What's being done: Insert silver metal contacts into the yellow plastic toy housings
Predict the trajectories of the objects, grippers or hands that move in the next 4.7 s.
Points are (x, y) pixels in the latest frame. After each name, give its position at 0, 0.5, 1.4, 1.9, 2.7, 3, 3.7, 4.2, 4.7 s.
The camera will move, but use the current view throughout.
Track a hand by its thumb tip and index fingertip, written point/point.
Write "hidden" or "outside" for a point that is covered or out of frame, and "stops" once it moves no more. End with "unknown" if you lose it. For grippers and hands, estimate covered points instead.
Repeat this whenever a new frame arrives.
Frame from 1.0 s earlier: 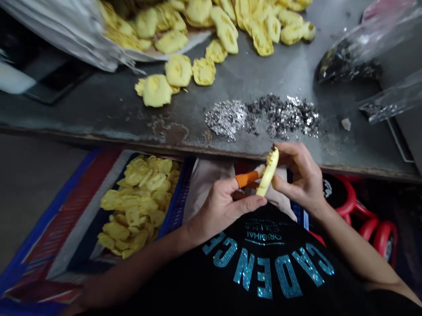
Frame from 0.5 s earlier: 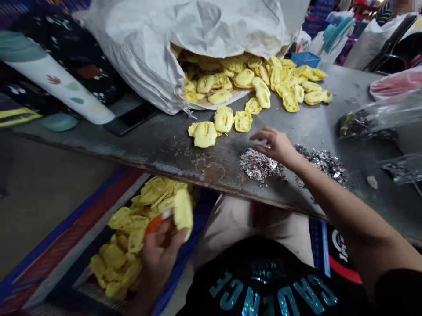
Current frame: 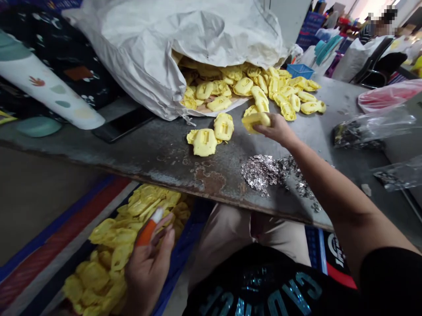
yellow plastic toy housing: (256, 121) (292, 264) (286, 242) (290, 239) (305, 258) (309, 264) (308, 264) (313, 269) (314, 265)
small silver metal contact: hidden hidden (330, 209) (330, 209) (327, 237) (320, 238) (320, 240) (320, 243) hidden
left hand: (177, 224)/(172, 208) (293, 240)/(298, 250) (290, 218)/(299, 231) (293, 214)/(304, 229) (301, 224)/(320, 244) (309, 232)/(326, 254) (310, 228)/(329, 248) (316, 235)/(330, 255) (320, 244)/(313, 228)
right hand: (252, 130)/(253, 129) (311, 271)/(302, 247) (335, 212)/(330, 214) (332, 211)/(333, 211) (329, 245)/(328, 242) (325, 245)/(322, 243) (327, 250)/(323, 245) (328, 257)/(323, 249) (322, 251)/(318, 237)

